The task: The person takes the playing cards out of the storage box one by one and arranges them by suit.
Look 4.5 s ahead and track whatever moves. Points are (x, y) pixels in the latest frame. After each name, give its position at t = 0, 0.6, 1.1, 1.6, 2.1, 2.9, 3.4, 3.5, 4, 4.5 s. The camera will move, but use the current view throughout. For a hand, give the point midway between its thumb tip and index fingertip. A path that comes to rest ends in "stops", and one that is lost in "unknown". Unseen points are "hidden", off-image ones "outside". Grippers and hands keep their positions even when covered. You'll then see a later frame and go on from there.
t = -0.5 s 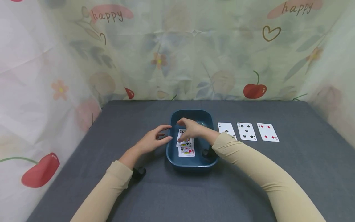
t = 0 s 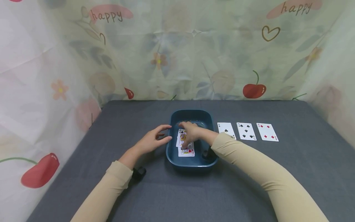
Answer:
king of spades playing card: (185, 138) (185, 138) (185, 139) (186, 140) (185, 140) (186, 137) (200, 127) (204, 125) (220, 122) (239, 123)
right hand: (179, 135) (179, 135) (177, 136) (178, 135) (179, 132) (184, 121) (198, 112) (202, 111) (218, 108) (236, 108)

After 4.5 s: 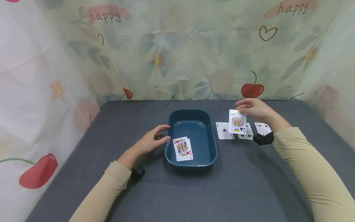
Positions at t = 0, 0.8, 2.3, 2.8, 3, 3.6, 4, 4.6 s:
king of spades playing card: (237, 122) (246, 128) (244, 131) stops
right hand: (234, 108) (241, 114) (240, 117) (235, 111) (227, 107) (193, 113) (179, 124) (174, 138)

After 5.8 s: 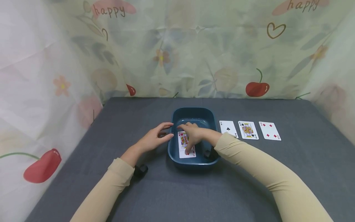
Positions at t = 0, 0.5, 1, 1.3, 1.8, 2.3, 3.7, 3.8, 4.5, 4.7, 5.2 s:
king of hearts playing card: (186, 141) (187, 144) (186, 144) (185, 142) (192, 132) (203, 129) (238, 142) (236, 144) (234, 150) stops
right hand: (180, 139) (180, 138) (180, 134) (181, 127) (189, 118) (201, 114) (233, 126) (232, 128) (229, 134) stops

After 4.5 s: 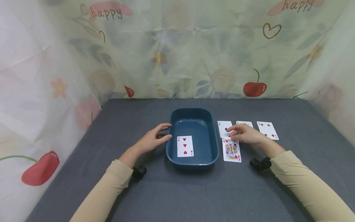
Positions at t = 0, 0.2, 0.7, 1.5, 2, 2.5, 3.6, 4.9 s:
right hand: (227, 134) (227, 134) (227, 133) (219, 116) (197, 115) (180, 121) (181, 136) (181, 138)

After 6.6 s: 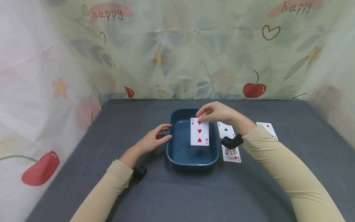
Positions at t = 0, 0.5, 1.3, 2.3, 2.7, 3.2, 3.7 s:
three of hearts playing card: (200, 131) (215, 129) (233, 139) (231, 149) stops
right hand: (197, 119) (213, 117) (229, 125) (226, 135) stops

